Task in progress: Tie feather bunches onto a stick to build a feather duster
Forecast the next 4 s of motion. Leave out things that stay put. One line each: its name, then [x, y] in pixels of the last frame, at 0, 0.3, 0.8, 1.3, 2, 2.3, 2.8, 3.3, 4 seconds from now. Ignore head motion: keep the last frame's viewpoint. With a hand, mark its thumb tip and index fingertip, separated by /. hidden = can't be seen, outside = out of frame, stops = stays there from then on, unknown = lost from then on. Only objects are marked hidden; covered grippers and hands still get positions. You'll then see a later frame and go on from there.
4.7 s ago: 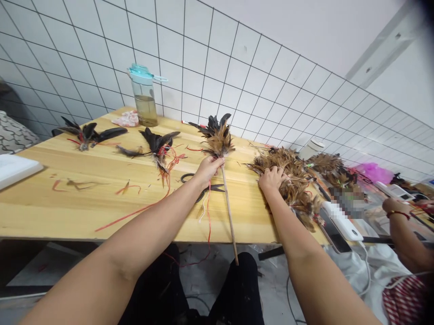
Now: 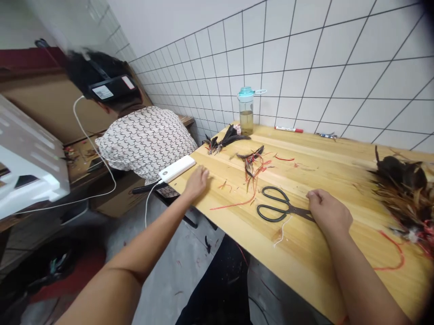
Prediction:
clump of feather and string scraps: [254, 164] [254, 164] [258, 166] [255, 165] [255, 165] [261, 166] [277, 175] stops
left hand: [208, 170]/[208, 166] [239, 157]/[240, 152] [253, 158]/[252, 159] [246, 145]/[242, 145] [227, 147]/[227, 147] [260, 153]/[261, 153] [288, 147]/[288, 150] [296, 145]/[294, 146] [337, 146]/[338, 148]

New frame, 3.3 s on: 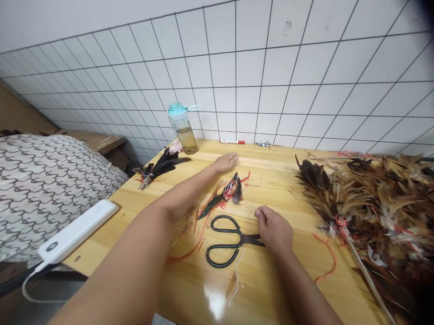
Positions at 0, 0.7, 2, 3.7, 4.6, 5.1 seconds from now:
black scissors: [235, 240] [235, 240] [235, 240] hidden [150, 211] [150, 211]
long red string piece: [192, 252] [192, 252] [192, 252] [192, 252] [147, 185] hidden
left hand: [239, 158]/[238, 158] [271, 154]/[272, 155] [270, 180]/[271, 178] unknown
right hand: [260, 211]/[258, 218] [260, 213]/[256, 220] [270, 205]/[263, 207] outside outside [241, 303]/[250, 254]

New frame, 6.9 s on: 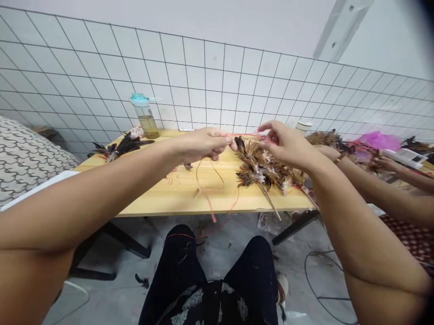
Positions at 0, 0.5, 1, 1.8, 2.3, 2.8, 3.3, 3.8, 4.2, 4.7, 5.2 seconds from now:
feather duster on a wooden stick: [255, 173] [255, 173] [255, 173] [255, 173] [255, 173] [255, 173] [254, 146] [253, 138] [253, 149] [264, 160] [282, 169]
long red string piece: [227, 136] [117, 79] [141, 150] stops
left hand: [239, 139]/[235, 149] [116, 85]/[97, 89] [194, 146]/[188, 147] [258, 167]/[260, 163] [275, 163]/[285, 161] [256, 183]/[251, 186] [256, 163]/[248, 168] [250, 172]/[245, 170] [248, 173]/[245, 177] [252, 158]/[254, 164] [259, 172]/[259, 180]
right hand: [261, 143]/[260, 131] [291, 185]/[289, 186] [284, 191]/[280, 193] [270, 193]/[265, 195] [260, 194]/[260, 192] [259, 193]/[259, 191] [256, 184]/[256, 188] [251, 142]/[250, 149] [251, 145]/[250, 151] [261, 159]/[261, 166] [281, 168]/[280, 178]

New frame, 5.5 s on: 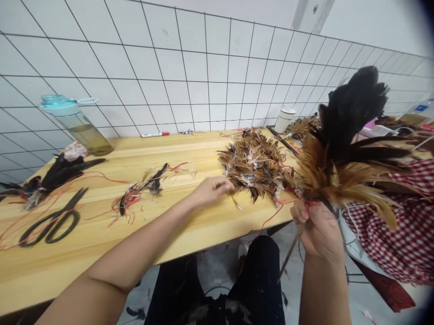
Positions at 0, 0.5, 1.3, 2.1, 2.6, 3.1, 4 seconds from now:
feather duster on a wooden stick: [315, 199] [278, 201] [250, 192] [246, 200] [246, 204] [249, 205] [262, 195]
brown feather bunch: hidden [231, 172] [234, 179] [237, 182] [238, 186] [239, 187] hidden
left hand: [229, 187]/[231, 191] [226, 173]/[223, 175] [244, 194]/[240, 193] [248, 202]/[239, 199] [249, 209]/[242, 208] [252, 212]/[244, 210] [247, 208]/[249, 214]
right hand: [310, 202]/[307, 210] [274, 205]/[274, 211] [255, 192]/[245, 193] [239, 206]/[237, 206] [241, 213]/[237, 221] [243, 212]/[239, 225] [258, 196]/[253, 204]

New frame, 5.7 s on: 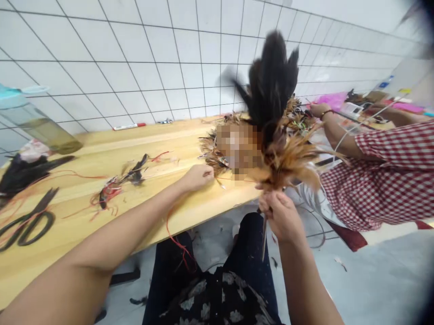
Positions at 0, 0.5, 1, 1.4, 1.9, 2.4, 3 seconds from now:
feather duster on a wooden stick: [273, 183] [276, 173] [275, 172] [275, 173] [281, 180] [261, 174] [247, 173]
brown feather bunch: hidden hidden hidden hidden [231, 165] [230, 164] [210, 162]
right hand: [266, 190]/[264, 204] [274, 175]/[269, 179] [274, 174]/[278, 188] [275, 178]/[277, 192] [281, 185]/[284, 194] [260, 179]/[260, 183] [244, 175]/[245, 180]

